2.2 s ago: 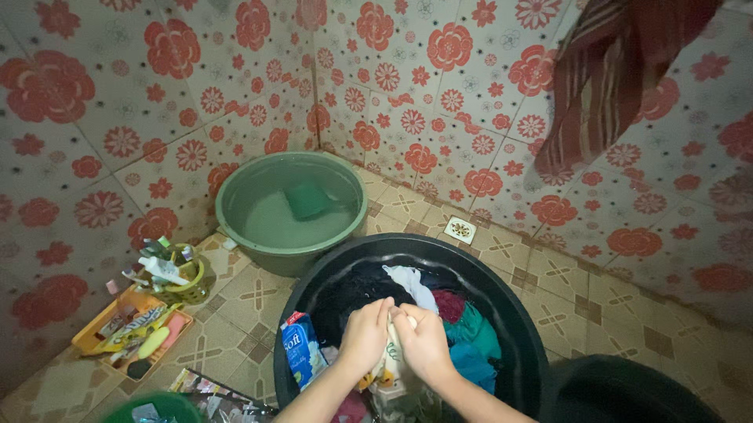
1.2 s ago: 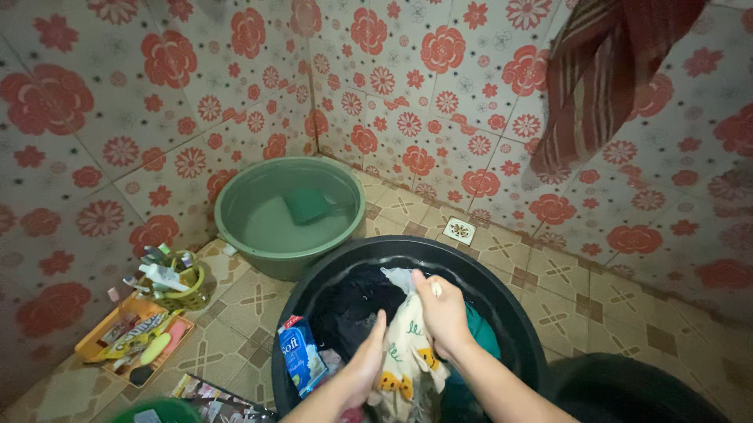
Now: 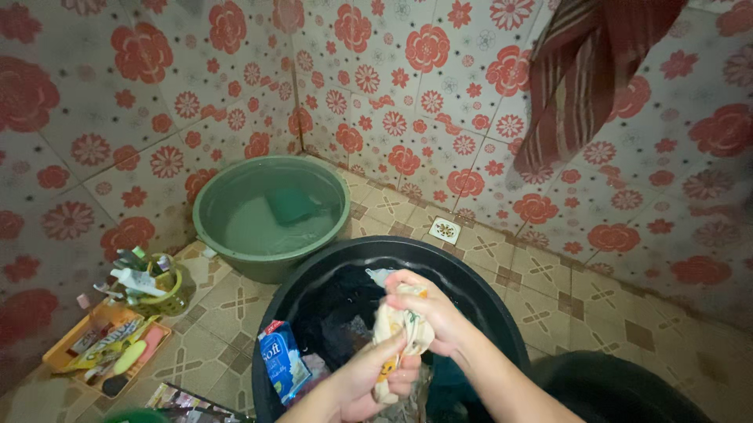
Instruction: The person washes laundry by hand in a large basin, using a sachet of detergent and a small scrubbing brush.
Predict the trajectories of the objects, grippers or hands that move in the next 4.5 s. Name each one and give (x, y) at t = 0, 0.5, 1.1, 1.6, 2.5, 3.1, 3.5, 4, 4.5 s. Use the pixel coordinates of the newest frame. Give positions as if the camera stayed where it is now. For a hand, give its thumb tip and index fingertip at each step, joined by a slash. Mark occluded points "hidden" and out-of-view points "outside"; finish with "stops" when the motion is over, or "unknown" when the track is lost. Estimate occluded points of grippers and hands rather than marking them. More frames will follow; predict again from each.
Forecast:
cream cloth with yellow print: (398, 335) (395, 352) (384, 353) (431, 340) (587, 382) (560, 417) stops
white dress with brown leaf pattern: (406, 410) (406, 410) (406, 410) (406, 410) (406, 410) (406, 410) (384, 391) (374, 385) (393, 382)
left hand: (404, 331)/(415, 346) (404, 369)/(397, 366) (387, 369)/(370, 343) (420, 359)/(409, 320) outside/(574, 394) (374, 391)/(372, 369) (350, 394)/(346, 370) (353, 388)/(345, 369) (390, 382)/(378, 339)
right hand: (387, 297)/(387, 285) (379, 303)/(379, 309) (365, 325)/(375, 317) (443, 345)/(436, 316) (621, 386)/(620, 353) (426, 415)/(418, 375) (397, 411)/(390, 384) (386, 396)/(388, 377) (397, 329)/(396, 327)

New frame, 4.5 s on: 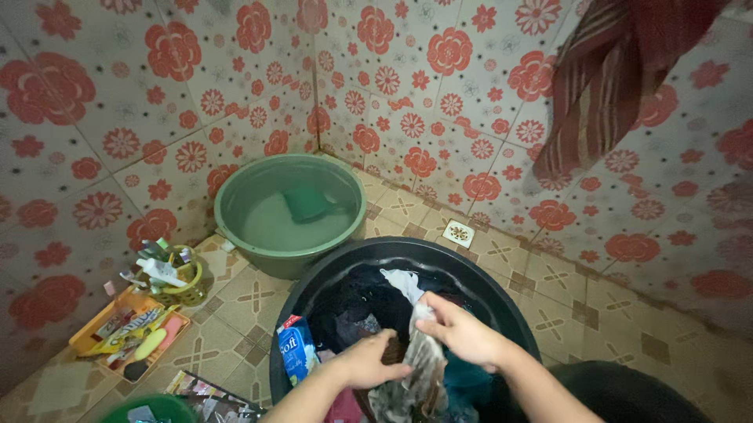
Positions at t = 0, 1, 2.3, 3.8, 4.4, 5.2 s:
white dress with brown leaf pattern: (419, 374) (395, 369) (385, 366) (411, 366) (422, 353) (419, 351)
left hand: (407, 375)/(395, 333) (376, 293)/(376, 314) (390, 316)/(401, 314) (407, 332)/(402, 311) (387, 317)/(386, 306) (387, 301)/(401, 302)
right hand: (417, 324)/(415, 321) (416, 326)/(407, 328) (411, 308)/(410, 322) (415, 322)/(409, 317) (416, 317)/(425, 312) (434, 310)/(422, 308)

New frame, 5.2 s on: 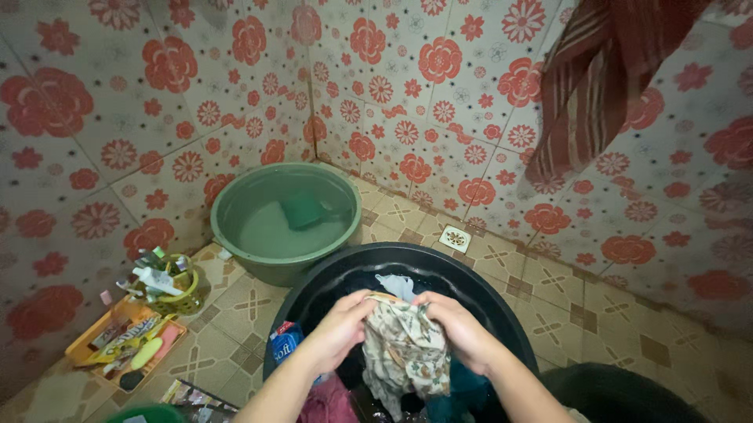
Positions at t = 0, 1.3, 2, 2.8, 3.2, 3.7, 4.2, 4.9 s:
white dress with brown leaf pattern: (404, 350) (397, 351) (383, 345) (443, 344) (414, 351) (392, 339) (392, 329) (412, 323)
left hand: (376, 304)/(391, 306) (382, 326)/(402, 327) (381, 328)/(409, 333) (398, 321)/(395, 333) (416, 325)/(413, 321) (389, 297)/(387, 298) (349, 274)/(344, 280) (333, 279)/(345, 283)
right hand: (423, 313)/(411, 311) (446, 291)/(446, 283) (389, 349)/(379, 343) (451, 291)/(467, 313) (428, 296)/(444, 318) (397, 335)/(400, 303) (448, 280)/(442, 282) (467, 291)/(470, 278)

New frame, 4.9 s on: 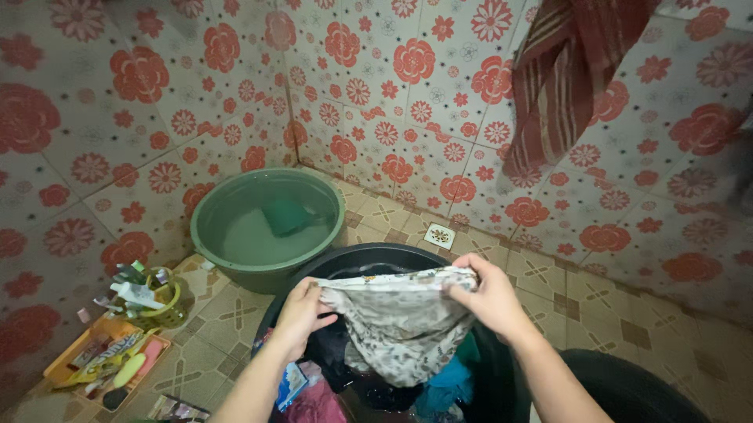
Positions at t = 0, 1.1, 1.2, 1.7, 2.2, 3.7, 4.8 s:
white dress with brown leaf pattern: (398, 324) (383, 312) (383, 315) (377, 311) (370, 313) (386, 361) (368, 341)
left hand: (318, 284)/(330, 287) (292, 272)/(303, 266) (292, 270)/(302, 262) (281, 266)/(289, 258) (262, 261)/(269, 253) (339, 382)/(340, 366) (288, 337)/(287, 322)
right hand: (450, 289)/(453, 276) (464, 306)/(473, 266) (462, 310)/(477, 258) (455, 316)/(472, 261) (480, 315)/(465, 276) (400, 380)/(391, 359) (357, 406)/(362, 399)

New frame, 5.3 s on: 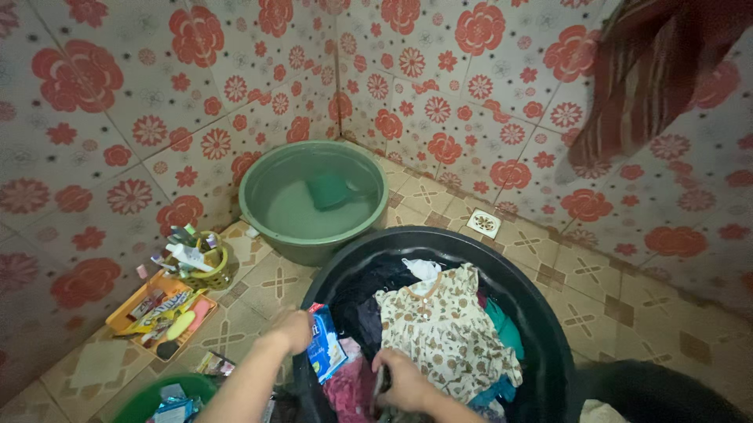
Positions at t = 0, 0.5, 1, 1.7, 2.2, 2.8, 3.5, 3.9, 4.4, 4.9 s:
blue detergent sachet: (325, 345) (339, 336) (395, 325) (409, 323) (409, 329) (408, 337) (408, 349) (410, 351) (418, 352) (415, 353)
small scrubbing brush: (381, 383) (427, 320) (424, 301) (438, 283) (443, 297) (439, 289) (430, 295) stops
left hand: (304, 330)/(308, 328) (336, 329)/(334, 328) (391, 319)/(384, 309) (409, 333)/(415, 324) (404, 324)/(413, 330) (407, 321)/(412, 335) (407, 311)/(414, 327) (404, 308)/(408, 328) (406, 305)/(414, 322) (408, 307)/(419, 318)
right hand: (379, 399)/(378, 369) (436, 309)/(423, 300) (410, 328)/(420, 271) (421, 311)/(423, 263) (414, 318)/(414, 274) (418, 314)/(418, 271) (410, 328)/(407, 282) (412, 328)/(408, 284) (413, 314)/(412, 279) (413, 316)/(410, 279)

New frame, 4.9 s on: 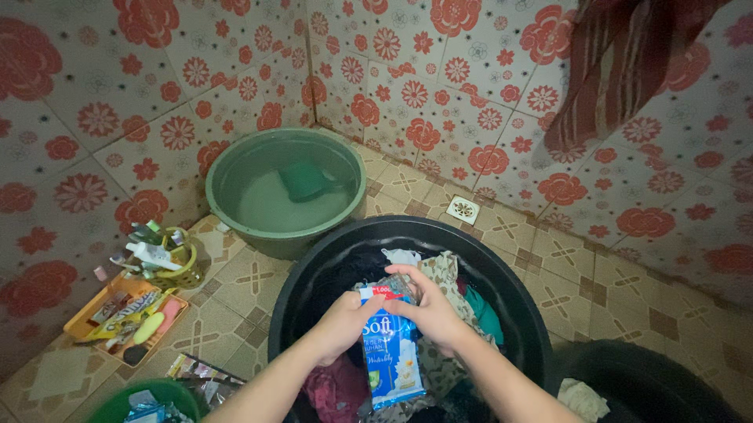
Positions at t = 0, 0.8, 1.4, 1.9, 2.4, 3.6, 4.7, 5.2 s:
blue detergent sachet: (389, 348) (319, 318) stops
small scrubbing brush: (400, 288) (443, 337) (410, 280) (406, 281) (395, 294) (412, 280) (392, 307) (450, 268)
left hand: (382, 300)/(394, 311) (351, 335)/(359, 307) (386, 337)/(376, 301) (383, 336)/(373, 300) (373, 339)/(373, 307) (374, 346)/(372, 322) stops
right hand: (386, 309)/(384, 271) (452, 316)/(434, 317) (405, 291)/(396, 275) (408, 288)/(402, 272) (391, 299)/(392, 280) (413, 294)/(395, 279) (400, 308)/(394, 289) (436, 282)/(429, 267)

